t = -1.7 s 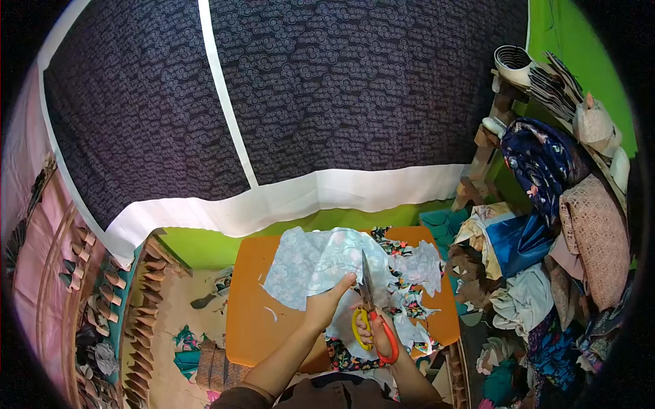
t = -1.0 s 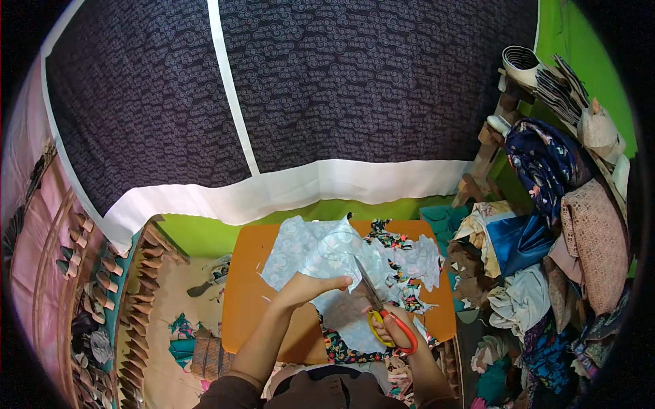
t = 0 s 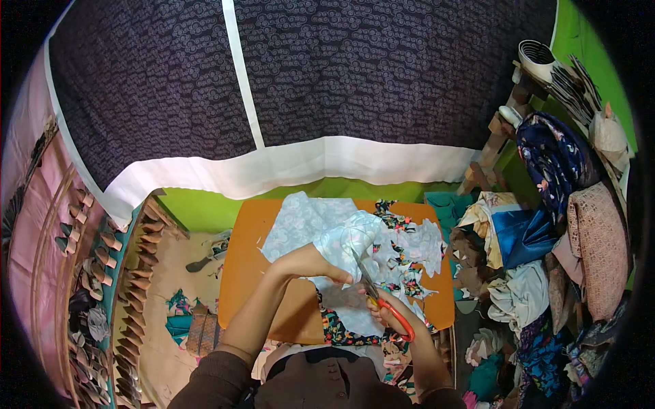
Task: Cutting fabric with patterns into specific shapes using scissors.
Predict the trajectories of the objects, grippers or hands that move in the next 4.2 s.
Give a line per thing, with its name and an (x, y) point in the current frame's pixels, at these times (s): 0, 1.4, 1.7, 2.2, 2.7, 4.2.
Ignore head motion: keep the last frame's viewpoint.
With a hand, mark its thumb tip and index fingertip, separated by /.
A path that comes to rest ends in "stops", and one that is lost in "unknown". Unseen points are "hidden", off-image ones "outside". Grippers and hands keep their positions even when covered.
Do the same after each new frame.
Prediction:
small light blue fabric piece: (346, 245) (339, 250) (344, 254) (343, 260) (349, 267) (345, 263)
left hand: (350, 283)/(358, 251) (344, 257)/(341, 247) (350, 263)/(342, 235) (351, 269)/(340, 239) (358, 281)/(349, 245) (350, 266)/(349, 265)

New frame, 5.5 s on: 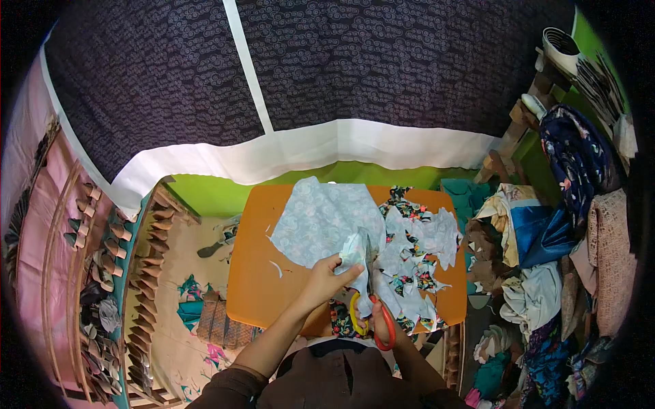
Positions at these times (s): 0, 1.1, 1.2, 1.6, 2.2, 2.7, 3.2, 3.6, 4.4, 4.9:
small light blue fabric piece: (354, 258) (356, 259) (351, 262) (343, 255) (346, 263) (347, 262) (341, 262) (337, 264) (336, 275) (342, 278)
pale blue floral fabric remnant: (384, 293) (389, 299) (387, 297) (384, 293) (383, 293) (384, 294) (382, 293) (380, 292) (378, 292) (364, 300)
left hand: (361, 268)/(359, 263) (355, 259)/(353, 259) (351, 259)/(348, 254) (342, 260)/(335, 270) (353, 266)/(344, 267) (356, 268)/(346, 272) (351, 270)/(347, 264) (344, 263)/(344, 260) (345, 274)/(346, 271) (351, 280)/(350, 280)
right hand: (376, 303)/(353, 300) (382, 304)/(356, 306) (379, 305)/(356, 311) (372, 308)/(356, 313) (365, 310)/(353, 293) (369, 306)/(355, 310) (368, 306)/(357, 314) (360, 309)/(351, 309) (375, 303)/(352, 307) (385, 296)/(355, 309)

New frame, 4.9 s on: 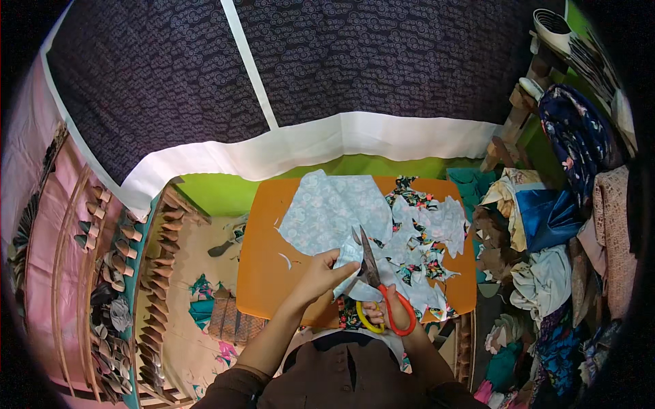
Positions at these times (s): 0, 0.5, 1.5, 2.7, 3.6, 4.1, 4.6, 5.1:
scissors with red and yellow handles: (379, 287) (403, 271) (401, 238) (460, 266) (461, 270) (467, 265) (476, 267) (480, 270)
small light blue fabric piece: (349, 264) (343, 266) (387, 264) (401, 213) (427, 218) (432, 218) (438, 217) (447, 218)
pale blue floral fabric remnant: (374, 289) (394, 296) stops
left hand: (358, 265)/(357, 266) (329, 243)/(336, 241) (384, 282)/(388, 281) (431, 220)/(423, 220) (450, 222)/(442, 228) (457, 225)/(445, 234) (463, 226)/(450, 227) (467, 236)/(455, 228)
right hand: (393, 281)/(364, 296) (409, 267)/(387, 272) (395, 255)/(391, 243) (465, 281)/(440, 264) (464, 279)/(442, 267) (479, 272)/(449, 266) (492, 273)/(458, 269) (491, 280)/(464, 270)

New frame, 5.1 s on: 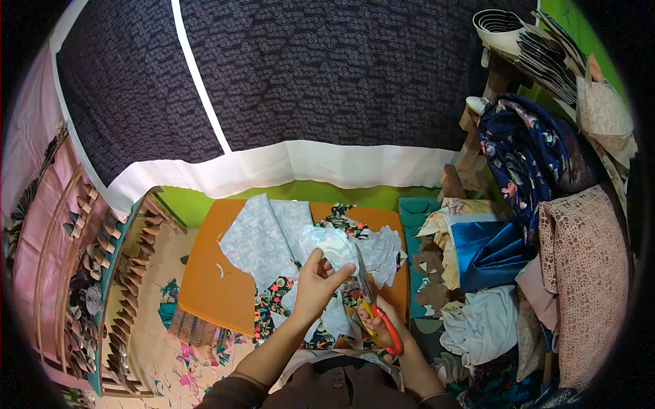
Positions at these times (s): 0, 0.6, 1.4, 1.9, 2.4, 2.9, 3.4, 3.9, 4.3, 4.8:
small light blue fabric piece: (329, 246) (334, 251) (335, 254) (340, 253) (343, 252) (346, 254) (346, 254) (340, 255) (338, 258) (335, 256)
left hand: (350, 267)/(339, 258) (350, 276)/(336, 264) (353, 285)/(328, 275) (355, 288)/(332, 277) (358, 288)/(339, 274) (358, 292)/(346, 266) (360, 288)/(347, 272) (356, 277)/(339, 272) (356, 281)/(334, 273) (351, 275)/(331, 271)
right hand: (375, 317)/(358, 302) (370, 322)/(361, 306) (361, 322)/(355, 303) (370, 319)/(357, 306) (377, 317)/(361, 306) (382, 318)/(364, 307) (381, 319)/(367, 305) (374, 322)/(362, 306) (373, 324)/(362, 305) (371, 319)/(359, 307)

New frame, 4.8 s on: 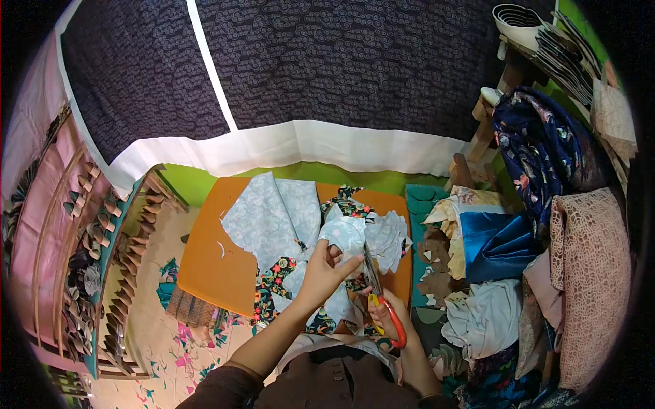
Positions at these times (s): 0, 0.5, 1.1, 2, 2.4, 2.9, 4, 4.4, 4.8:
scissors with red and yellow handles: (379, 297) (356, 297) (328, 291) (299, 288) (285, 285) (283, 285) (281, 280) stops
small light blue fabric piece: (344, 236) (323, 237) (299, 233) (271, 229) (263, 230) (265, 231) (265, 229) (265, 230) (260, 227)
left hand: (359, 257)/(339, 252) (340, 253)/(323, 248) (314, 251)/(298, 244) (280, 241)/(273, 230) (272, 245)/(266, 219) (271, 249)/(267, 217) (271, 245)/(261, 210) (268, 249)/(261, 206) (268, 239)/(259, 205)
right hand: (378, 303)/(365, 291) (353, 303)/(344, 287) (328, 297)/(318, 288) (291, 291)/(293, 284) (277, 291)/(281, 282) (275, 290)/(279, 285) (272, 284)/(278, 277) stops

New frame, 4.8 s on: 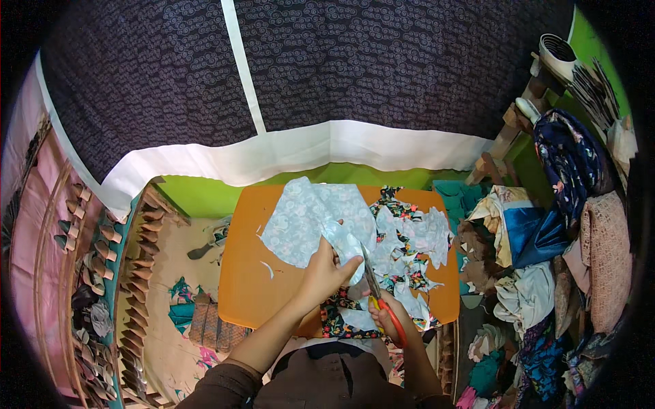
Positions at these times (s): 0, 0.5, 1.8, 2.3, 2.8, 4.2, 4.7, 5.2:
scissors with red and yellow handles: (379, 299) (377, 299) (373, 299) (374, 298) (390, 279) (434, 302) (439, 300) (443, 296)
small light blue fabric piece: (346, 248) (347, 253) (348, 263) (345, 264) (362, 279) (415, 275) (421, 280) (425, 282)
left hand: (361, 261)/(337, 223) (357, 263)/(336, 218) (355, 267)/(332, 220) (351, 268)/(323, 220) (365, 290)/(340, 239) (419, 274)/(380, 247) (426, 279)/(390, 248) (428, 282)/(399, 244)
right hand: (379, 308)/(366, 293) (379, 307)/(364, 297) (379, 306)/(362, 297) (381, 304)/(360, 296) (370, 290)/(374, 275) (435, 311)/(428, 308) (439, 309)/(433, 306) (449, 307)/(431, 297)

